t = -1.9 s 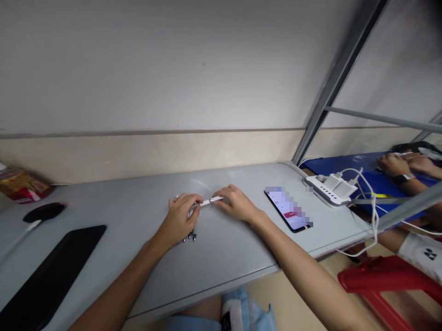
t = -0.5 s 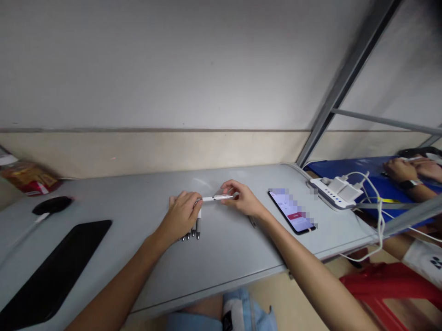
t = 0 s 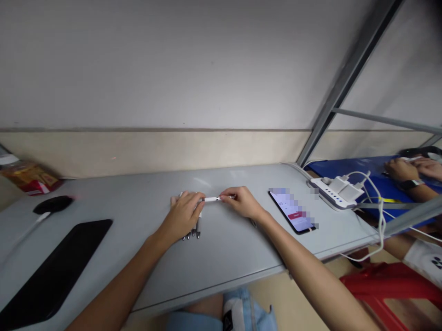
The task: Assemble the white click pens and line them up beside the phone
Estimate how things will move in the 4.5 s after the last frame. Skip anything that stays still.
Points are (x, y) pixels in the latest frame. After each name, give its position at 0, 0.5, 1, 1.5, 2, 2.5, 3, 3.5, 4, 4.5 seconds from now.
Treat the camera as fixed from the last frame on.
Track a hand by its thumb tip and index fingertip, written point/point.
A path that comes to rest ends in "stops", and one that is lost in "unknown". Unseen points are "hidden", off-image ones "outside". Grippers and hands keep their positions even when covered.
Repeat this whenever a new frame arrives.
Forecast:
white click pen with grey grip: (215, 199) (223, 191) (214, 197) (214, 199) (216, 197) (215, 198) (212, 198) (238, 190) (250, 189) (249, 189)
left hand: (204, 203)/(206, 203) (200, 201)/(207, 197) (204, 203)/(206, 204) (203, 203)/(206, 203) (203, 201)/(205, 203) (204, 202)/(206, 203) (198, 202)/(201, 208) (203, 202)/(207, 200) (205, 210)/(204, 206) (210, 214)/(210, 210)
right hand: (222, 198)/(219, 201) (236, 191)/(230, 189) (224, 198)/(218, 194) (223, 195)/(220, 206) (224, 200)/(224, 197) (226, 193)/(225, 201) (222, 199)/(220, 198) (242, 173)/(237, 177) (250, 169)/(248, 166) (248, 171)/(247, 168)

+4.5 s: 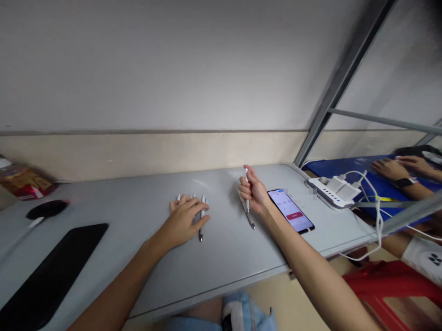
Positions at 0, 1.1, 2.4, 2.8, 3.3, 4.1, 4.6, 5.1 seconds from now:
white click pen with grey grip: (247, 190) (241, 209) (243, 219) stops
white click pen with grey grip: (202, 219) (202, 219) (210, 200) (207, 199) (209, 201) (211, 201) (217, 194) (210, 200)
left hand: (208, 216)/(209, 212) (208, 217)/(209, 212) (202, 205)/(203, 207) (198, 202)/(197, 214) (202, 204)/(200, 210) (199, 202)/(197, 213) (197, 202)/(204, 199) (202, 205)/(203, 205)
right hand: (246, 172)/(245, 169) (236, 193)/(235, 191) (223, 191)/(225, 209) (221, 198)/(216, 200) (222, 196)/(222, 202) (223, 202)/(219, 200) (234, 191)/(228, 190) (223, 199)/(216, 197)

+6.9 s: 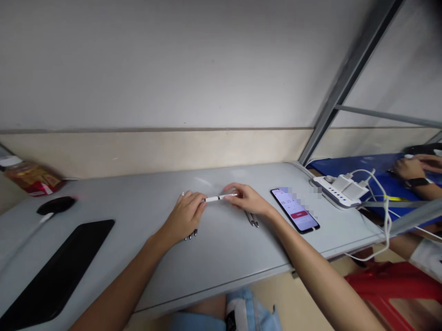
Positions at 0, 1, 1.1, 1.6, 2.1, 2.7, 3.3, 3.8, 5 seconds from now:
white click pen with grey grip: (216, 198) (213, 202) (214, 202) (248, 187) (251, 189) (250, 188) (238, 196) (240, 206) (246, 218)
white click pen with grey grip: (197, 222) (197, 222) (197, 222) (197, 222) (197, 222) (201, 214) stops
left hand: (207, 203)/(209, 205) (202, 204)/(203, 210) (201, 205)/(203, 211) (202, 201)/(202, 199) (197, 206)/(196, 203) (202, 207)/(200, 204) (206, 209)/(204, 206) (205, 208)/(203, 207) (206, 213)/(207, 210)
right hand: (226, 198)/(226, 198) (223, 200)/(221, 206) (223, 201)/(222, 210) (246, 171)/(238, 172) (248, 172)/(245, 164) (249, 172)/(249, 165) (234, 187)/(232, 186) (233, 197)/(235, 191) (235, 190)/(237, 184)

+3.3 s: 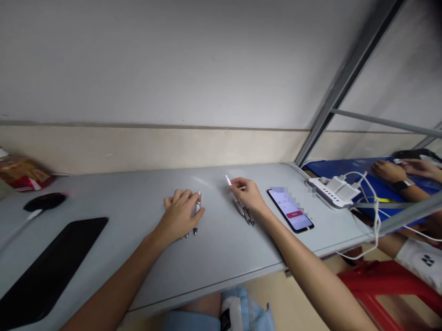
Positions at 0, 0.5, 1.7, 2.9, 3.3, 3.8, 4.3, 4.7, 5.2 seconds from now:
white click pen with grey grip: (235, 195) (236, 204) (243, 217) stops
white click pen with grey grip: (197, 213) (197, 213) (197, 213) (211, 197) (208, 198) (214, 198) (214, 198) (213, 200) (216, 194)
left hand: (202, 208)/(200, 205) (201, 207)/(199, 205) (202, 212)/(203, 208) (202, 201)/(203, 202) (196, 201)/(197, 208) (203, 203)/(204, 203) (202, 203)/(203, 204) (202, 203)/(203, 207) (199, 201)/(208, 197)
right hand: (231, 186)/(229, 185) (230, 196)/(231, 190) (232, 190)/(234, 184) (224, 189)/(224, 206) (221, 195)/(221, 203) (220, 201)/(221, 195) (222, 199)/(222, 200) (221, 201)/(219, 201) (231, 194)/(223, 193)

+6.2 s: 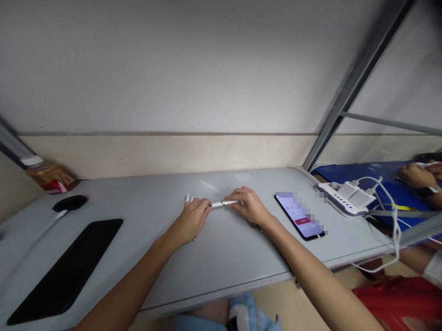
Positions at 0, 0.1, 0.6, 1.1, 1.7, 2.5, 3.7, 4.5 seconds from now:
white click pen with grey grip: (220, 204) (220, 204) (220, 202) (221, 201) (221, 201) (220, 204) (253, 191) (252, 193)
left hand: (210, 208)/(212, 212) (210, 207)/(211, 211) (210, 207)/(212, 209) (209, 206)/(211, 210) (208, 206)/(211, 209) (201, 205)/(205, 213) (198, 203)/(198, 202) (200, 205)/(197, 204)
right hand: (228, 205)/(222, 202) (227, 206)/(223, 204) (231, 198)/(231, 209) (229, 202)/(231, 206) (229, 204)/(230, 202) (228, 202)/(227, 213) (250, 178)/(247, 169) (249, 178)/(248, 174)

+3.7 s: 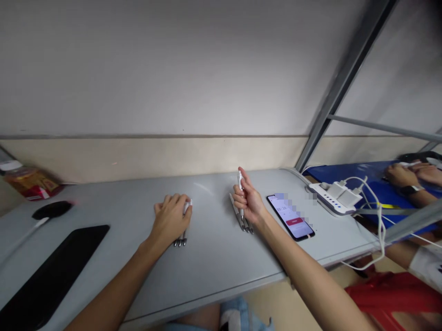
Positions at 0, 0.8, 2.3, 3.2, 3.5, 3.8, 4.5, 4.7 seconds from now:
white click pen with grey grip: (241, 194) (240, 196) (232, 214) stops
white click pen with grey grip: (186, 224) (186, 224) (186, 224) (186, 224) (193, 223) (210, 214) (209, 204) (209, 204)
left hand: (190, 207)/(190, 205) (192, 208)/(189, 207) (198, 212)/(195, 210) (199, 215)/(197, 213) (196, 218)/(199, 212) (208, 219)/(209, 212) (202, 208)/(204, 209) (201, 208)/(202, 213)
right hand: (241, 180)/(239, 171) (241, 180)/(240, 176) (225, 208)/(227, 200) (225, 208)/(227, 197) (224, 206)/(224, 196) (216, 214)/(210, 198) (222, 196)/(224, 214) (222, 197)/(226, 215)

